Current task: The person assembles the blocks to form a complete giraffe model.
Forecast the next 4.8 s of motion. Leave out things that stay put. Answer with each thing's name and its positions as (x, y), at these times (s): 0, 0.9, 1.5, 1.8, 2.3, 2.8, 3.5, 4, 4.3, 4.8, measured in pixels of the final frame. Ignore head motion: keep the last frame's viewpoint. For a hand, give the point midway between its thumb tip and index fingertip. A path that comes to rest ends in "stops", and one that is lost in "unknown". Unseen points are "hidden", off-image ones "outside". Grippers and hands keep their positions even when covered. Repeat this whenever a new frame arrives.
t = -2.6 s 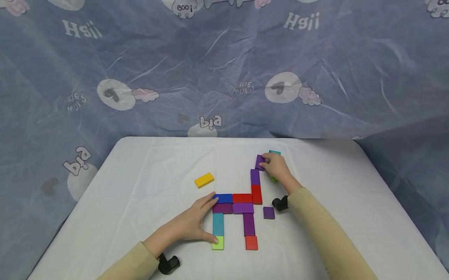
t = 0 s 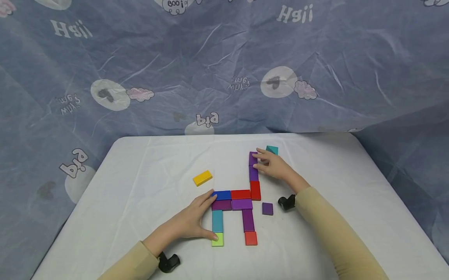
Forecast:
lime green rectangular block: hidden (276, 171) (265, 161) (258, 150) (258, 146) (258, 147) (252, 146) (252, 146) (251, 147) hidden
right hand: (259, 160) (279, 171) (268, 160) (262, 149) (262, 144) (264, 145) (258, 148) stops

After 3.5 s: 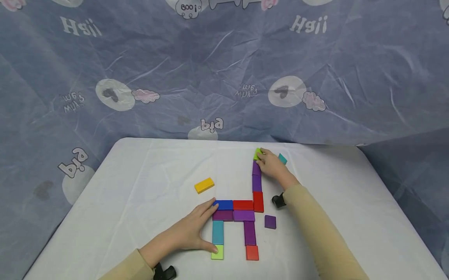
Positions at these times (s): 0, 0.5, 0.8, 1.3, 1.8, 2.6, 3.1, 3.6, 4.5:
small dark purple square block: (270, 222) (270, 222) (270, 222) (270, 222) (270, 222) (270, 222) (270, 222) (271, 219) (269, 149)

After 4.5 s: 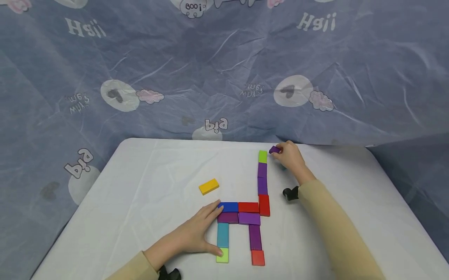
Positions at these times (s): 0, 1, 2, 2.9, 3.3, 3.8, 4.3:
small dark purple square block: (274, 149) (270, 149) (263, 147) stops
teal triangular block: (288, 161) (288, 161) (288, 161) (288, 161) (288, 161) (286, 158) (280, 153)
right hand: (280, 151) (272, 152) (268, 150) (289, 151) (292, 161) (292, 159) (286, 152)

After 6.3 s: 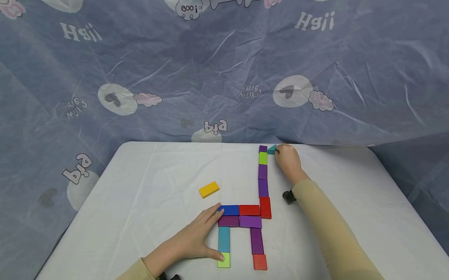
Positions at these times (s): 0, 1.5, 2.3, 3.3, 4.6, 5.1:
right hand: (282, 149) (262, 154) (263, 154) (272, 185) (273, 210) (266, 215)

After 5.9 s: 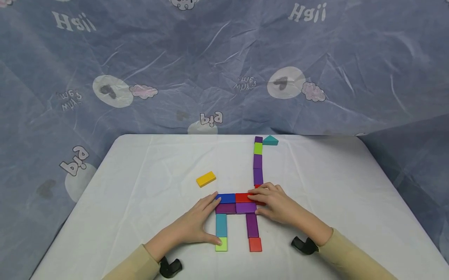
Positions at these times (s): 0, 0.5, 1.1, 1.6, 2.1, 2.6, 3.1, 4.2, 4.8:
right hand: (257, 205) (256, 205) (257, 206) (255, 229) (252, 247) (252, 244) (268, 194) stops

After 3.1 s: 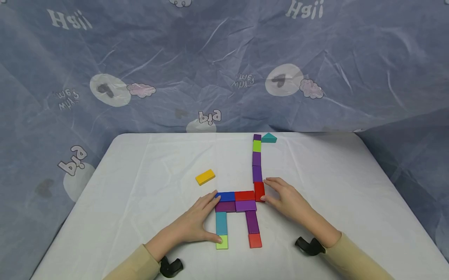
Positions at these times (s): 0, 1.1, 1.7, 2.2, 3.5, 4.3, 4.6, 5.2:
yellow rectangular block: (205, 177) (205, 177) (205, 177) (205, 177) (205, 177) (205, 177) (206, 176) (204, 195)
right hand: (267, 191) (268, 194) (267, 194) (266, 194) (264, 180) stops

